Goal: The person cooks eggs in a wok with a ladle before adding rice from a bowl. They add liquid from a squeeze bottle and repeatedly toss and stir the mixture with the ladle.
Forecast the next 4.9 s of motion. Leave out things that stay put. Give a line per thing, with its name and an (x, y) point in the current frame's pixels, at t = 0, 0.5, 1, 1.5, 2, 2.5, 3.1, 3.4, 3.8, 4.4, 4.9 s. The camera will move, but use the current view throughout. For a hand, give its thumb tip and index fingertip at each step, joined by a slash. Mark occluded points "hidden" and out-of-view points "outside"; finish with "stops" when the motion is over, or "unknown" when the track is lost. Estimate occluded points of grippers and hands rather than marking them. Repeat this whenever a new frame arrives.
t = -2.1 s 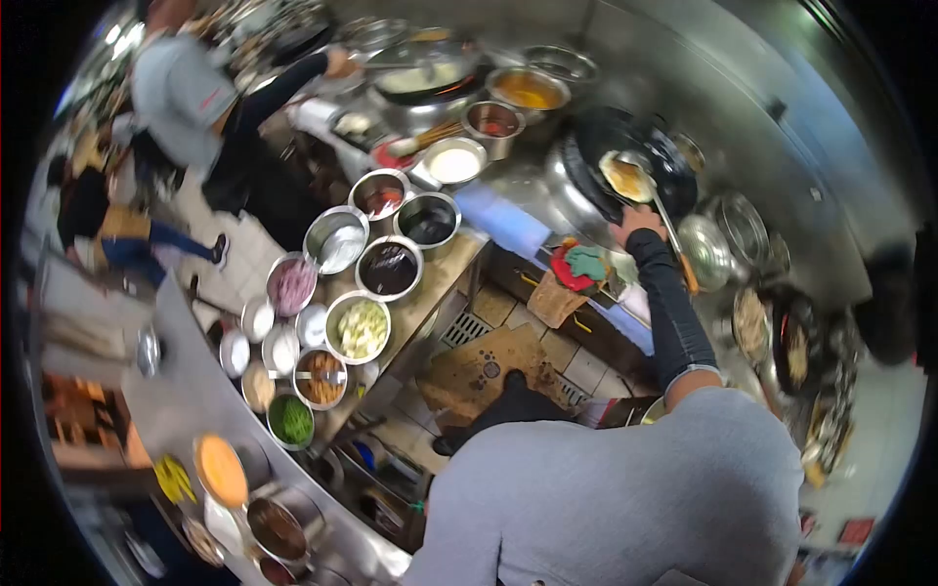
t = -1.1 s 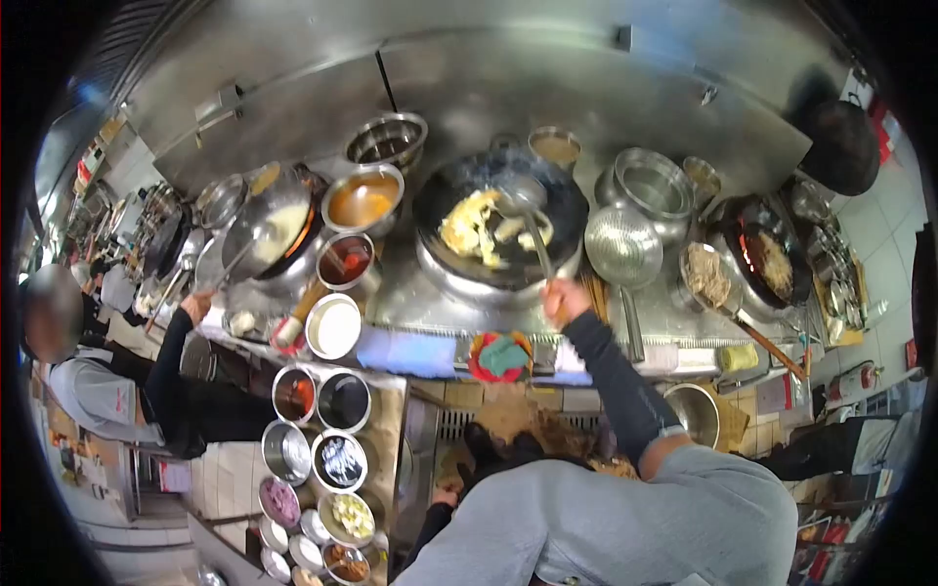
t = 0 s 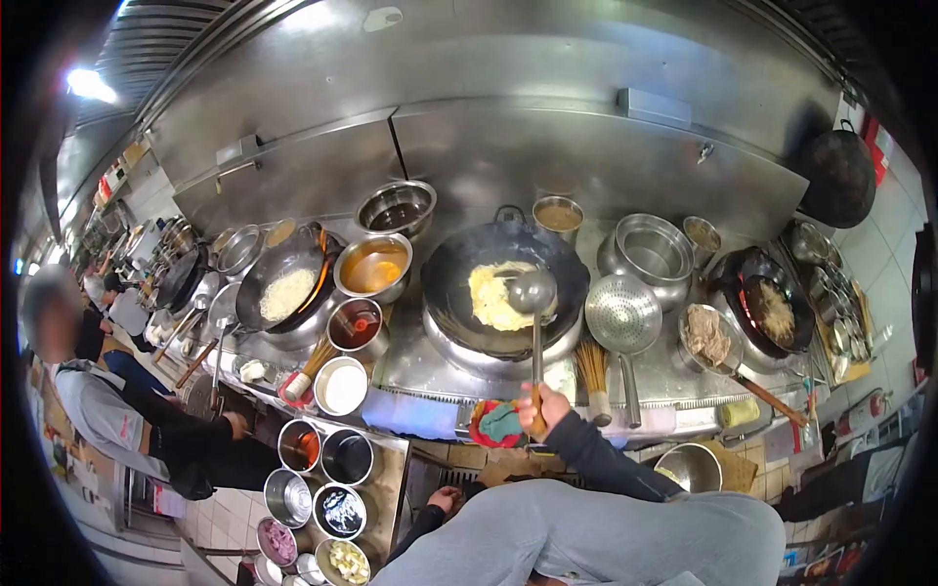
black wok: (504, 284) (504, 284) (504, 284) (504, 286) (501, 323) (502, 318) (513, 280) stops
long metal ladle with wooden handle: (536, 340) (521, 320) (535, 305) (536, 334) (580, 361) (543, 299) (532, 349) stops
scrambled eggs: (497, 296) (517, 289) (504, 301) (491, 296) (494, 316) (500, 234) (510, 276) stops
left hand: (460, 490)/(462, 490) (464, 489)/(465, 487) (463, 479)/(465, 483) (514, 350)/(508, 351) (529, 365)/(522, 366) (525, 406)/(516, 408) (536, 405)/(539, 394) outside outside outside unknown
right hand: (538, 382)/(523, 386) (563, 333)/(557, 340) (543, 348)/(536, 349) (544, 383)/(539, 386) (681, 413)/(656, 375) (590, 370)/(579, 342) (602, 405)/(617, 375) (726, 468)/(727, 465) outside outside outside

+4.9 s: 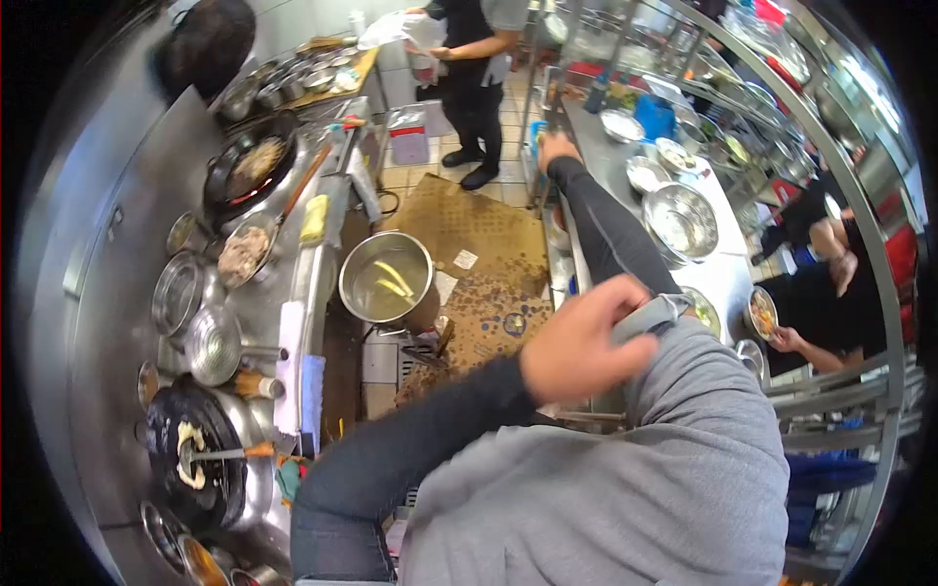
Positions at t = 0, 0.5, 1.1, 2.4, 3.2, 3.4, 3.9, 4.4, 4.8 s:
black wok: (192, 453) (192, 453) (192, 453) (217, 473) (212, 467) (208, 469) (207, 462) (201, 454) (201, 454)
long metal ladle with wooden handle: (224, 454) (224, 454) (224, 454) (189, 456) (184, 457) (178, 462) (181, 456) (181, 424) (186, 476)
scrambled eggs: (189, 454) (189, 454) (189, 454) (193, 479) (193, 491) (200, 499) (178, 489) (179, 472) (190, 509)
left hand: (653, 346)/(645, 323) (620, 336)/(617, 307) (313, 473)/(327, 486) (208, 476)/(216, 482) (224, 474)/(236, 483) (197, 473)/(208, 483) (222, 471)/(235, 479) (290, 470)/(285, 465) (362, 501)/(363, 498)
right hand: (541, 147)/(541, 143) (573, 88)/(580, 87) (296, 402)/(287, 400) (194, 381)/(176, 396) (177, 389)/(164, 402) (170, 394)/(163, 404) (203, 405)/(184, 409) (223, 419)/(204, 410) (217, 449)/(208, 443)

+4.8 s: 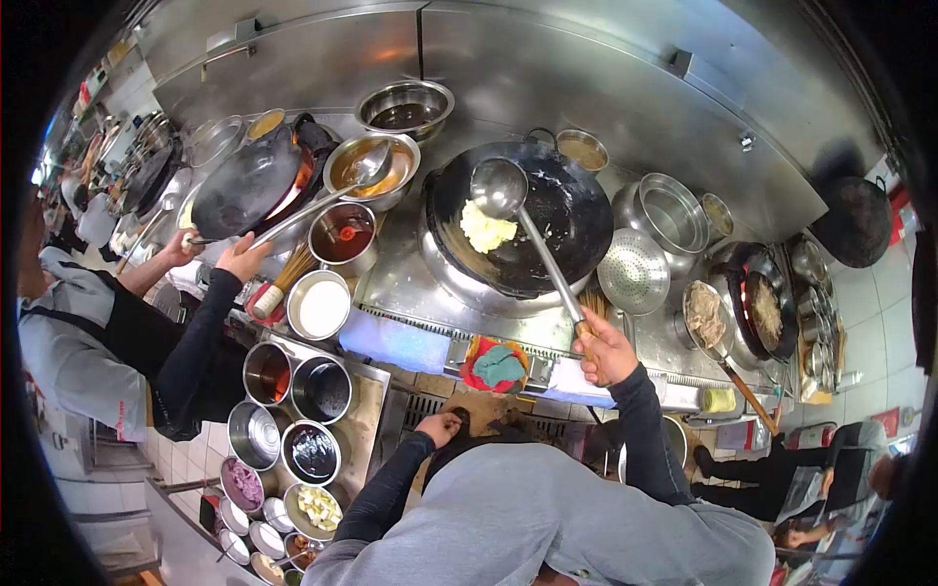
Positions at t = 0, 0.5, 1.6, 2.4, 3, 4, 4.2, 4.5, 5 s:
long metal ladle with wooden handle: (538, 249) (567, 266) (562, 264) (592, 293) (623, 326) (714, 232) (699, 221) (608, 236) (564, 301)
perforated steel bowl: hidden hidden outside outside (481, 310) (494, 177) (467, 261) (396, 550) outside
scrambled eggs: (487, 227) (501, 220) (523, 230) (523, 230) hidden hidden hidden hidden hidden
rice with chopped vegetables: hidden hidden outside outside (445, 306) (526, 229) stops
left hand: (457, 426)/(457, 423) (514, 434)/(514, 432) outside/(411, 585) outside (410, 325)/(409, 310) (426, 222)/(407, 193) (402, 320)/(394, 306) (416, 575)/(407, 562) outside
right hand: (582, 336)/(580, 308) (608, 328)/(600, 314) (590, 294)/(581, 268) (576, 247)/(575, 237) (624, 379)/(624, 357) (715, 358)/(708, 321) (708, 342)/(695, 314) (626, 294)/(621, 276) (592, 317)/(591, 330)

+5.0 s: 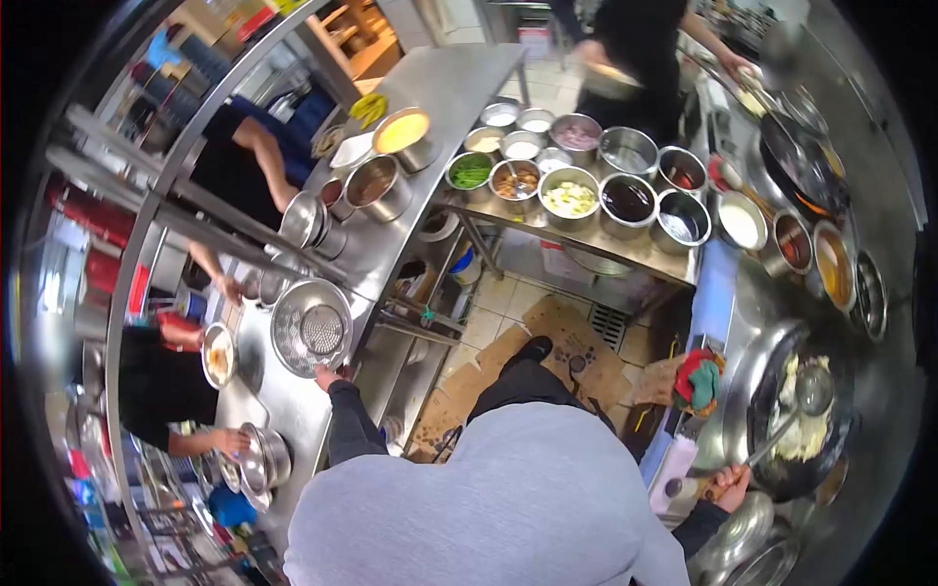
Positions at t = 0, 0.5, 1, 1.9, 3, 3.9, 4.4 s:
long metal ladle with wooden handle: (778, 435) (788, 422) (793, 456) (794, 534) (788, 437) (809, 429) (783, 467)
perforated steel bowl: (312, 327) (284, 358) hidden hidden hidden hidden hidden
dark squeeze bottle with red cap: (161, 91) (161, 91) (278, 85) (831, 379) outside hidden hidden
left hand: (319, 365)/(325, 364) (355, 257)/(362, 264) unknown

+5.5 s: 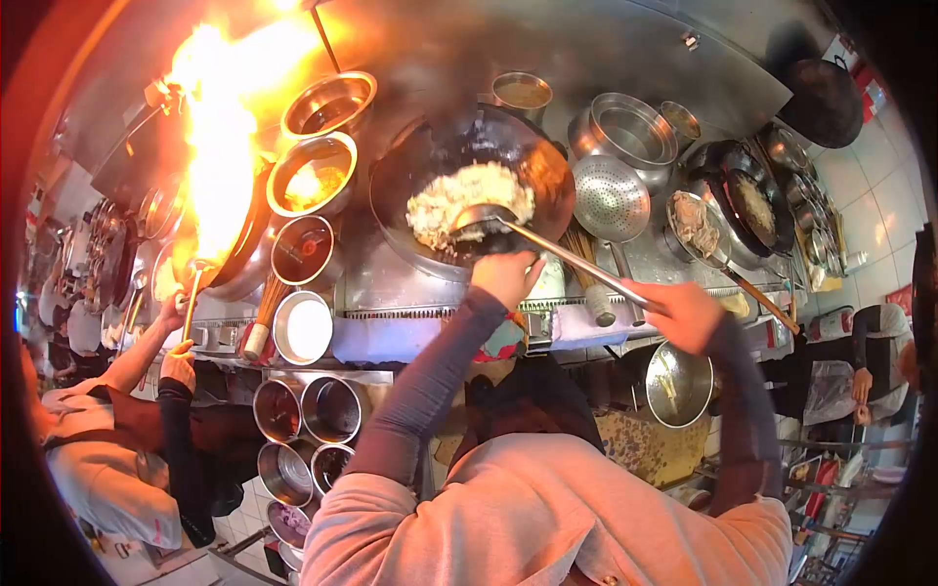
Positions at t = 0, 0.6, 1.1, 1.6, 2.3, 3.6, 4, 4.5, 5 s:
black wok: (472, 188) (477, 216) (477, 194) (476, 174) (474, 172) stops
long metal ladle with wooden handle: (557, 252) (628, 294) (544, 220) (521, 134) (531, 102) (513, 114) (508, 99) (566, 127) (561, 121)
rice with chopped vegetables: (466, 204) (457, 225) (447, 127) (491, 157) (481, 159) (477, 164) (471, 170) (473, 162) (473, 163)
left hand: (543, 267)/(530, 269) (543, 283)/(524, 282) (536, 286)/(520, 291) (517, 256)/(504, 258) (508, 254)/(494, 258) (496, 257)/(493, 256) (494, 260)/(492, 257) (490, 257)/(488, 255) (491, 265)/(490, 250)
right hand: (657, 319)/(633, 280) (738, 355)/(710, 311) (614, 305)/(602, 284) (546, 26)/(558, 45) (541, 3)/(544, 18) (518, 19)/(523, 34) (522, 9)/(526, 23) (564, 25)/(570, 41) (598, 32)/(602, 52)

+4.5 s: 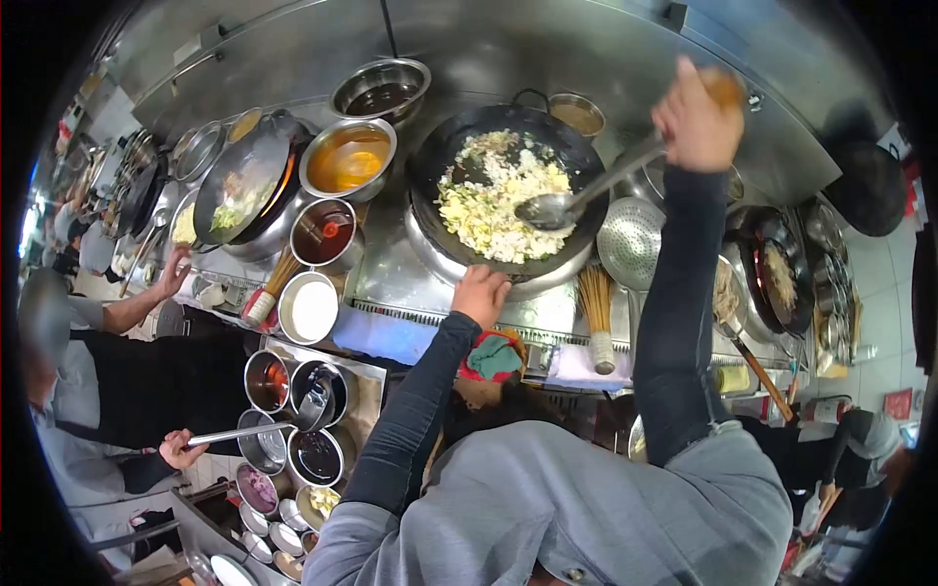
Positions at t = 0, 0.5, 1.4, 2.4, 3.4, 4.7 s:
black wok: (507, 190) (509, 189) (514, 199) (514, 199) (514, 199) (496, 253)
long metal ladle with wooden handle: (608, 179) (605, 168) (575, 216) (570, 163) (555, 193) (604, 292)
green cloth: (494, 356) (494, 356) (494, 356) (427, 334) hidden hidden
red and orange cloth: (478, 371) (478, 371) (478, 371) (478, 371) (455, 293) (543, 340)
rice with chopped vegetables: (503, 199) (503, 196) (516, 200) (526, 203) (549, 211) (478, 285)
left hand: (505, 284)/(503, 281) (504, 293)/(506, 277) (512, 326)/(507, 290) (429, 349)/(413, 314) (432, 300)/(447, 274) (553, 344)/(536, 337)
right hand: (630, 68)/(633, 88) (665, 81)/(663, 104) (611, 132)/(623, 165) (575, 44)/(583, 64) (594, 91)/(606, 117) (733, 169)/(734, 195)

